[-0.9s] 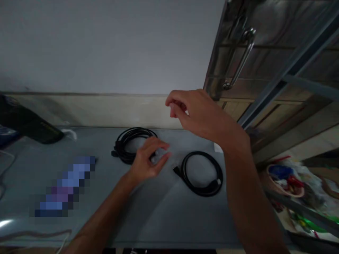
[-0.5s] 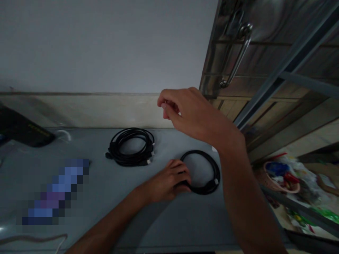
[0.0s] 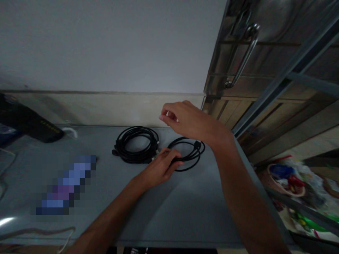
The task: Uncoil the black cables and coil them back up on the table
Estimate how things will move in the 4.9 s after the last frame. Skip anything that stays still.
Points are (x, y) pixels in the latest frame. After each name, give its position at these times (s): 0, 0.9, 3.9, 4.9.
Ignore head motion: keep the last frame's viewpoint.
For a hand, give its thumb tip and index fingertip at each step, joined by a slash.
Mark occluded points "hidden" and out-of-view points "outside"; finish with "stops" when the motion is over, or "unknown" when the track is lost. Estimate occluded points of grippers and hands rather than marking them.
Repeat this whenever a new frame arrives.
black cable: (184, 154) (167, 146) (184, 129) (164, 136)
left hand: (182, 165)/(181, 160) (153, 143)/(150, 131) (144, 130)/(151, 131) (149, 134)/(147, 133)
right hand: (162, 117)/(165, 121) (147, 128)/(162, 135) unknown

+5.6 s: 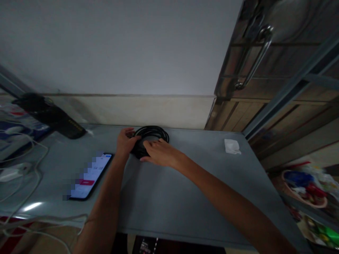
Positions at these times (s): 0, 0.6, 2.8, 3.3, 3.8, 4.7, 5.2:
black cable: (151, 138) (159, 151) (181, 162) (181, 162) (181, 162) (190, 141) (191, 141)
black cable: (149, 144) (156, 156) (181, 167) (181, 167) (181, 167) (191, 146) (191, 146)
left hand: (141, 136)/(134, 131) (154, 145)/(157, 135) (136, 129)/(141, 130) (135, 130)/(140, 130) (134, 131)/(139, 129) (133, 131)/(138, 128) (132, 131)/(136, 128)
right hand: (142, 159)/(146, 149) (165, 175)/(160, 169) unknown

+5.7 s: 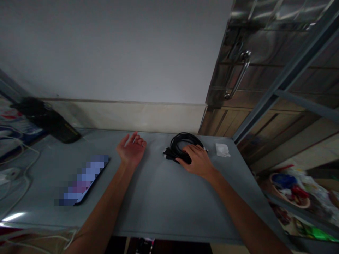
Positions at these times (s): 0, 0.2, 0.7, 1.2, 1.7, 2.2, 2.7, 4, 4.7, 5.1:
black cable: (185, 145) (185, 145) (185, 145) (185, 145) (182, 141) (188, 129) (216, 107) (210, 102) (201, 120) (179, 119)
left hand: (129, 135)/(134, 133) (129, 135)/(134, 133) (129, 136)/(134, 133) (129, 136)/(134, 133) (129, 136)/(134, 134) (130, 136)/(136, 134) (139, 135)/(144, 132) (181, 162)/(187, 152) (168, 152)/(173, 143) (136, 132)/(137, 131)
right hand: (177, 158)/(183, 154) (177, 158)/(183, 154) (179, 159)/(182, 154) (180, 157)/(183, 155) (179, 146)/(184, 151) (188, 106)/(189, 114) (253, 58)/(234, 87) (292, 46)/(243, 87) (255, 56)/(235, 88) (235, 62)/(215, 87)

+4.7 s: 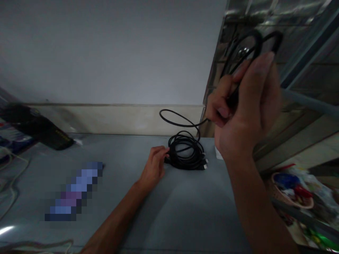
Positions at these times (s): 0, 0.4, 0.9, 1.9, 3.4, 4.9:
black cable: (199, 123) (174, 123) (172, 103) (127, 142) (127, 157) (127, 157)
black cable: hidden hidden hidden hidden (181, 143) (177, 119)
left hand: (164, 158)/(170, 149) (130, 138)/(131, 136) (99, 142)/(105, 142) (130, 144)/(130, 140) (123, 143)/(121, 138) (150, 147)/(156, 149)
right hand: (261, 49)/(235, 89) (235, 57)/(211, 88) (331, 40)/(277, 70) (129, 147)/(122, 146) (178, 168)/(182, 154) (183, 101)/(177, 113)

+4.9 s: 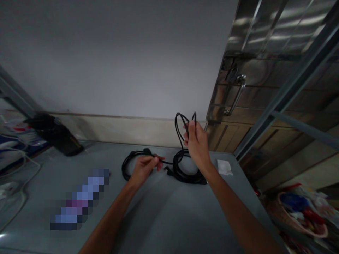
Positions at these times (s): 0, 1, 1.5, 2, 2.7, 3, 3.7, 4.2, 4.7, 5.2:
black cable: (183, 134) (192, 130) (175, 145) (147, 163) (146, 159) (145, 160) (145, 157) (142, 165) stops
left hand: (158, 158)/(162, 161) (115, 147)/(116, 146) (131, 148)/(133, 144) (145, 151)/(147, 151) (137, 153)/(139, 143) (134, 152)/(137, 146) (139, 156)/(140, 153) (136, 158)/(136, 151) (136, 154)/(136, 149) (136, 159)/(138, 151)
right hand: (190, 120)/(183, 129) outside/(314, 111) (233, 126)/(217, 117) (143, 187)/(142, 182) (150, 175)/(147, 172) (148, 177)/(146, 176) (145, 177)/(140, 175) (150, 178)/(144, 172) (155, 174)/(150, 171) (152, 180)/(144, 177)

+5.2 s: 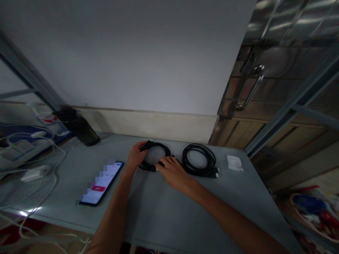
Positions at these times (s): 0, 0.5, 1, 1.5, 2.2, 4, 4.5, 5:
black cable: (155, 155) (148, 156) stops
black cable: (199, 158) (199, 158) (197, 154) (197, 143) (197, 123) (254, 202) (190, 224) (145, 192)
left hand: (147, 151)/(149, 143) (140, 149)/(140, 139) (140, 140)/(140, 135) (162, 145)/(158, 139) (181, 162)/(190, 155) (65, 170)/(79, 157) (128, 190)/(139, 176) unknown
right hand: (163, 170)/(155, 167) (179, 160)/(183, 156) (194, 163)/(197, 165) unknown

